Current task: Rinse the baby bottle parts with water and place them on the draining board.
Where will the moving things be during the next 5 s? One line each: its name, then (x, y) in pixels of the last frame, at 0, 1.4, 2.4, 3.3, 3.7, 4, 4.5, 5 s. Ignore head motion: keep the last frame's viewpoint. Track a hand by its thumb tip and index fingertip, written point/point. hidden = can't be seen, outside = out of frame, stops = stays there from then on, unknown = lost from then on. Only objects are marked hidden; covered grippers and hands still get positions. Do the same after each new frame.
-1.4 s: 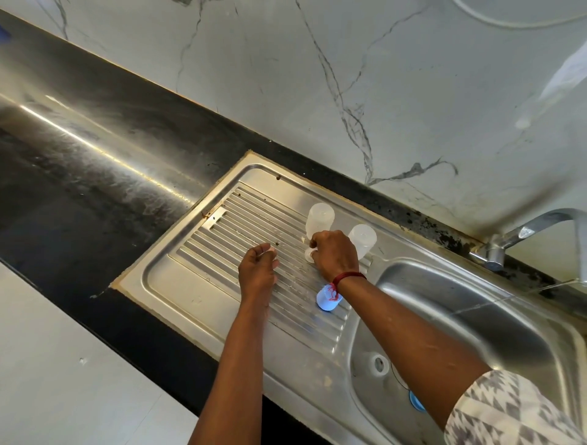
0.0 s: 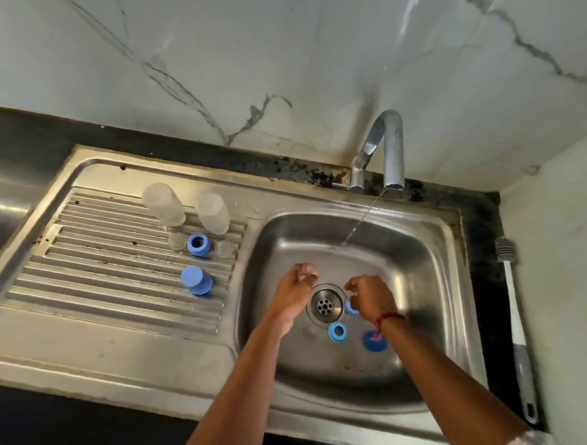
blue bottle collar ring: (351, 307) (353, 233) (358, 234) (354, 228) (360, 230) (359, 232) (351, 231) (352, 225)
left hand: (315, 275)/(317, 271) (314, 252)/(313, 245) (319, 251)/(318, 246) (311, 257)/(309, 251) stops
right hand: (355, 299)/(346, 287) (341, 238)/(350, 227) (351, 247)/(364, 228) (352, 229)/(351, 220) (348, 242)/(358, 219) (349, 243)/(362, 219) (342, 241)/(353, 222) (346, 225)/(349, 218)

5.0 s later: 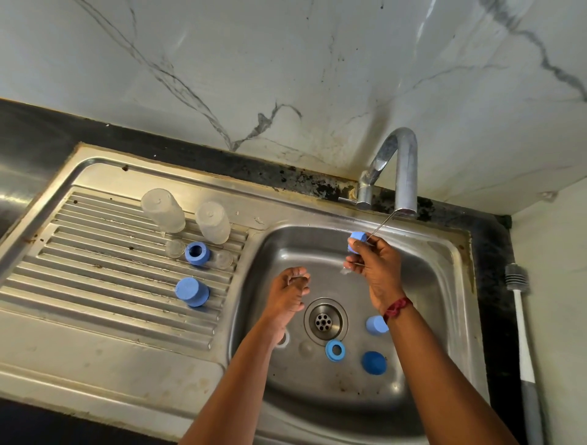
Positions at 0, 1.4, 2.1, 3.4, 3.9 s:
blue bottle collar ring: (357, 242) (353, 277) (310, 287) (135, 253) (135, 245)
left hand: (309, 274)/(307, 270) (300, 304)/(301, 295) (268, 294)/(263, 283) (83, 254)/(90, 245) (85, 253)/(88, 246)
right hand: (351, 242)/(354, 235) (350, 293)/(351, 261) (304, 308)/(307, 283) (126, 264)/(123, 253) (120, 242)/(120, 249)

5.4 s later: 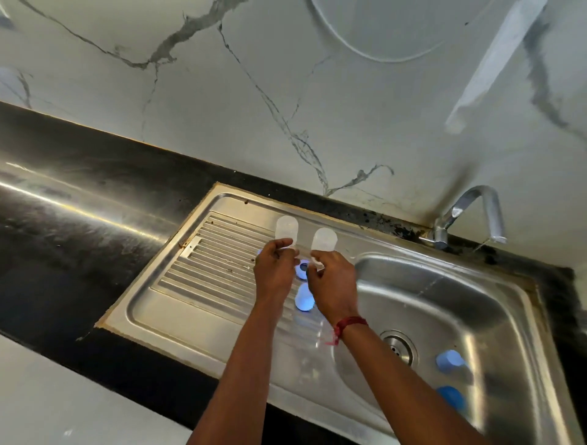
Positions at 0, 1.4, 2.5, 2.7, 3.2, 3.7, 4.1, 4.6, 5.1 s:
tall blue bottle cap: (449, 361) hidden (437, 286) (440, 281) (433, 282) (444, 288) (449, 289) (440, 282) (447, 277)
left hand: (291, 250)/(292, 243) (419, 313)/(418, 311) (407, 278)/(404, 277) (409, 280)/(407, 279) (411, 286)/(408, 283) (415, 288)/(409, 282) (424, 287)/(419, 280) (415, 289)/(413, 284) (410, 285)/(406, 280)
right hand: (313, 265)/(311, 252) (451, 358)/(448, 346) (427, 294)/(435, 280) (429, 286)/(440, 275) (423, 289)/(432, 277) (434, 297)/(445, 283) (437, 299)/(453, 280) (430, 291)/(442, 275) (460, 266)/(443, 274)

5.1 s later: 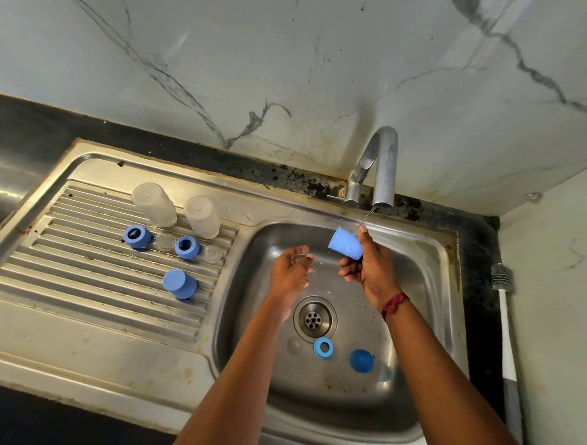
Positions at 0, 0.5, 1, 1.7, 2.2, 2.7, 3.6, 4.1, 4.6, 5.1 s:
tall blue bottle cap: (346, 244) (356, 233) (346, 243) (345, 238) (348, 256) (338, 286) (151, 249) (120, 264) (122, 274) (122, 275)
left hand: (308, 255)/(307, 248) (310, 254)/(309, 248) (307, 257)/(306, 250) (305, 262)/(305, 256) (305, 267)/(305, 259) (290, 295)/(289, 285) (93, 264)/(86, 260) (25, 261)/(33, 256) (30, 258)/(38, 256) (41, 259)/(55, 255)
right hand: (361, 230)/(346, 240) (357, 243)/(362, 228) (336, 252)/(347, 228) (337, 246)/(352, 229) (345, 258)/(353, 250) (335, 295)/(343, 274) (160, 265)/(156, 227) (114, 273)/(111, 246) (118, 274)/(117, 257) (120, 274)/(115, 253)

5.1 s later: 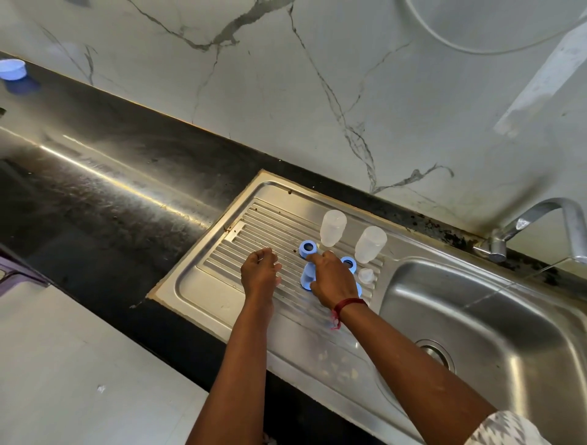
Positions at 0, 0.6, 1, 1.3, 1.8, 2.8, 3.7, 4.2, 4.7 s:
small translucent printed baby bottle: (401, 363) (401, 363) (401, 363) (401, 363) (407, 363) (476, 311) (470, 299) (471, 299) (479, 303)
left hand: (269, 251)/(272, 250) (330, 247)/(331, 243) (434, 293)/(435, 287) (467, 335)/(464, 338) (436, 314)/(416, 318) (464, 297)/(460, 303) (465, 290)/(454, 284) (467, 293)/(455, 287) (461, 297)/(454, 290)
right hand: (315, 275)/(309, 258) (345, 263)/(346, 247) (448, 308)/(446, 302) (488, 354)/(482, 350) (419, 378)/(415, 344) (470, 314)/(479, 299) (464, 304)/(482, 292) (466, 303)/(483, 291) (470, 305)/(489, 292)

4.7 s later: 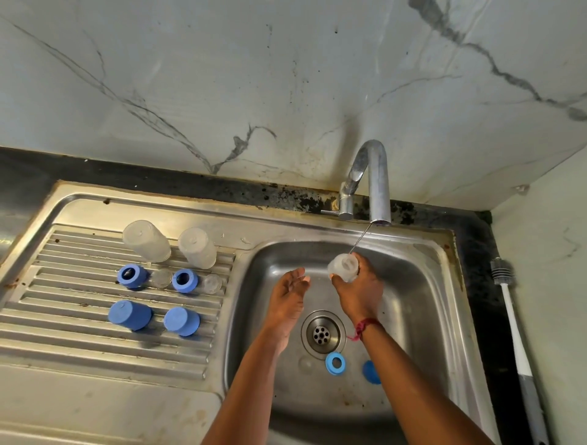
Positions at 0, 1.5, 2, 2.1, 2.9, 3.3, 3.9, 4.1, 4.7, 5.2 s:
small translucent printed baby bottle: (343, 268) (342, 272) (342, 266) (343, 267) (352, 271) (364, 269) (350, 268) (345, 266) (345, 245) (335, 252)
left hand: (310, 277)/(307, 268) (297, 282)/(295, 274) (297, 284)/(295, 276) (297, 284)/(295, 276) (313, 277)/(311, 269) (322, 269)/(318, 261) (322, 270)/(326, 268) (317, 271)/(315, 264) (314, 265)/(309, 257) (310, 263)/(303, 254)
right hand: (330, 276)/(348, 255) (329, 282)/(346, 261) (329, 277)/(346, 255) (331, 278)/(346, 255) (349, 279)/(354, 259) (377, 252)/(366, 275) (351, 278)/(356, 251) (345, 273)/(351, 247) (359, 239)/(352, 240) (340, 266)/(343, 240)

